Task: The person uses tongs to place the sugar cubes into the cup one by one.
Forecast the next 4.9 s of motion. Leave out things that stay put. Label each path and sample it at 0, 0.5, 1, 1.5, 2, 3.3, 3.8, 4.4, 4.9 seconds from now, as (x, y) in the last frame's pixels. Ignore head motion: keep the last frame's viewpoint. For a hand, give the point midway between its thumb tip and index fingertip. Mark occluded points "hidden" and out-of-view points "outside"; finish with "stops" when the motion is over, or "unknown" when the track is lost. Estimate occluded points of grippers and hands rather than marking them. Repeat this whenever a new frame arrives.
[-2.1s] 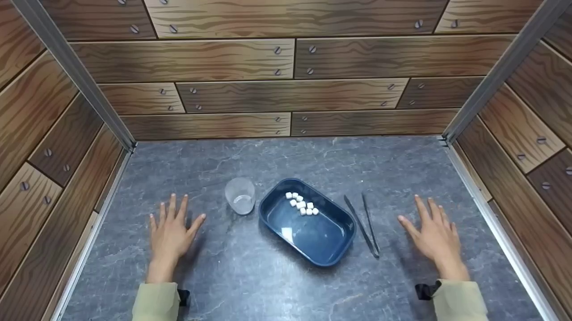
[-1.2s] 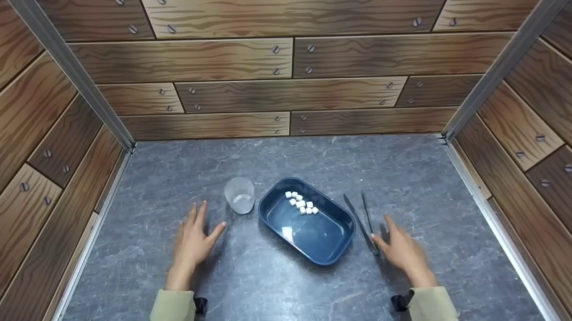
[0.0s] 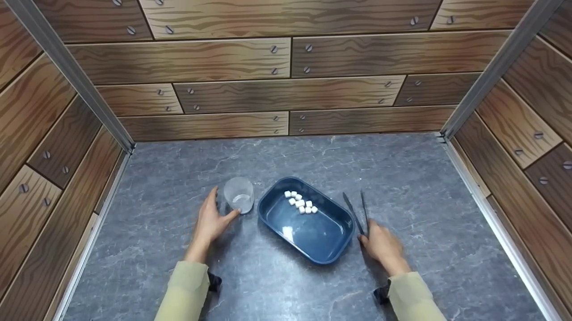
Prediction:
dark metal tongs: (362, 221) (368, 219) (370, 219) (372, 217) (372, 215) (360, 202) (339, 211) (335, 220) (334, 217)
left hand: (238, 201) (245, 198) (248, 195) (250, 196) stops
right hand: (371, 230) (378, 230) (383, 228) (381, 223) (385, 225) (372, 211) (355, 219) (352, 229) (353, 229)

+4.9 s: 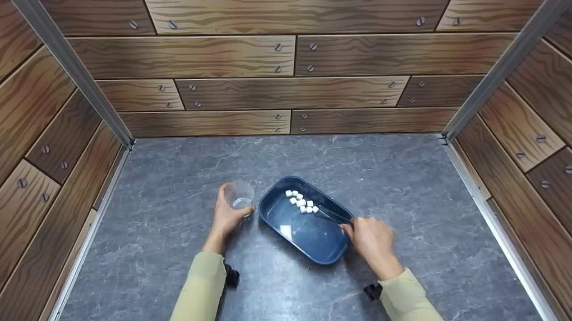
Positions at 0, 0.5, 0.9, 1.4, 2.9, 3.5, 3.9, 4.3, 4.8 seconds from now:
dark metal tongs: (335, 218) (333, 215) (332, 216) (332, 215) (320, 210) (292, 200) (269, 196) (263, 193) (280, 197)
white sugar cube: (316, 209) (316, 209) (316, 209) (315, 208) (302, 201) (273, 192) (249, 189) (242, 201) hidden
right hand: (354, 230) (353, 229) (351, 228) (351, 228) (339, 220) (314, 213) (292, 210) (284, 206) (299, 208)

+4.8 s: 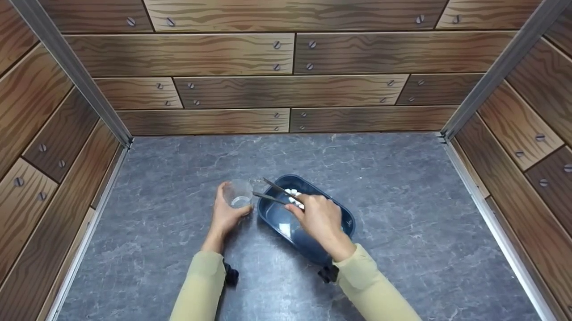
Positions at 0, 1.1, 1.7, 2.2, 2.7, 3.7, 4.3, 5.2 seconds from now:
dark metal tongs: (279, 195) (316, 208) (323, 210) (325, 213) (322, 215) (321, 213) (321, 213) (310, 205)
white sugar cube: (308, 208) (308, 208) (308, 208) (308, 208) (308, 208) (307, 207) (307, 208) (293, 196)
right hand: (298, 206) (335, 217) (344, 220) (344, 227) (341, 228) (339, 226) (340, 226) (330, 217)

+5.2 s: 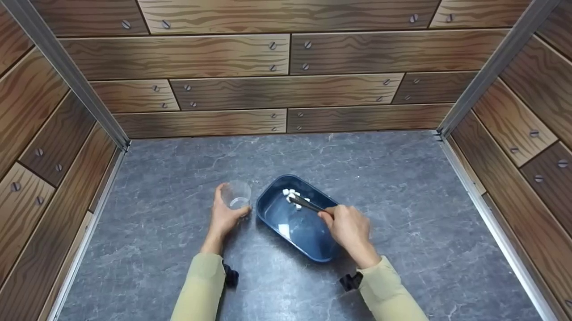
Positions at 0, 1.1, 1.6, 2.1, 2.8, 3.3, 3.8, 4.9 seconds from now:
dark metal tongs: (308, 205) (266, 189) (259, 192) (274, 194) (306, 201) (316, 213) (315, 216) (313, 211)
white sugar cube: (291, 196) (248, 182) (233, 203) stops
right hand: (328, 216) (289, 204) (281, 204) (295, 205) (326, 213) (334, 225) (333, 230) (329, 224)

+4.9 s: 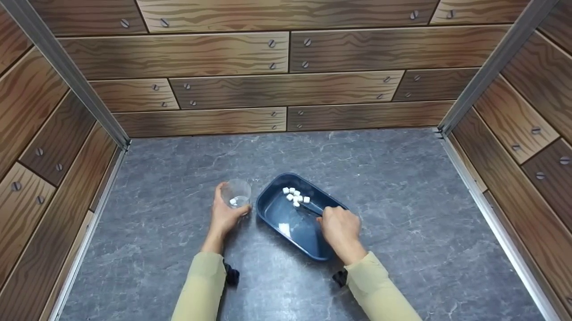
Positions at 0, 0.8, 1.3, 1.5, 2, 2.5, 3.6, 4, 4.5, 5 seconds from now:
dark metal tongs: (313, 210) (311, 209) (306, 207) (304, 206) (291, 204) (278, 197) (261, 197) (265, 196) (293, 194) (313, 204)
white sugar cube: (297, 204) (294, 203) (289, 198) (287, 197) (272, 194) (258, 188) (241, 189) (239, 199) stops
right hand: (329, 223) (330, 221) (324, 220) (323, 218) (313, 219) (301, 213) (282, 209) (285, 206) (315, 206) (332, 216)

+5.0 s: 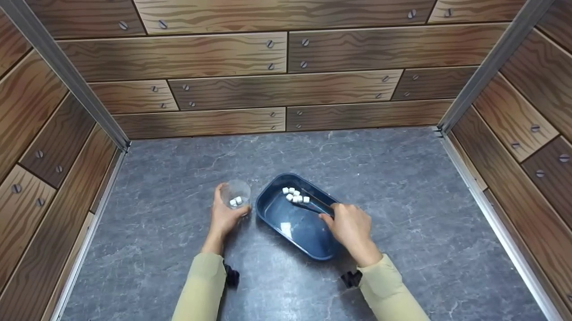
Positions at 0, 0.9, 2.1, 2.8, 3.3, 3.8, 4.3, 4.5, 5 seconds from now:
dark metal tongs: (313, 204) (321, 206) (320, 206) (320, 205) (315, 204) (309, 200) (299, 196) (295, 194) (274, 192)
white sugar cube: (306, 199) (306, 199) (305, 199) (304, 198) (299, 196) (292, 190) (281, 187) (277, 186) (256, 184)
right hand: (332, 215) (339, 220) (339, 219) (338, 218) (333, 217) (327, 211) (318, 209) (314, 206) (296, 205)

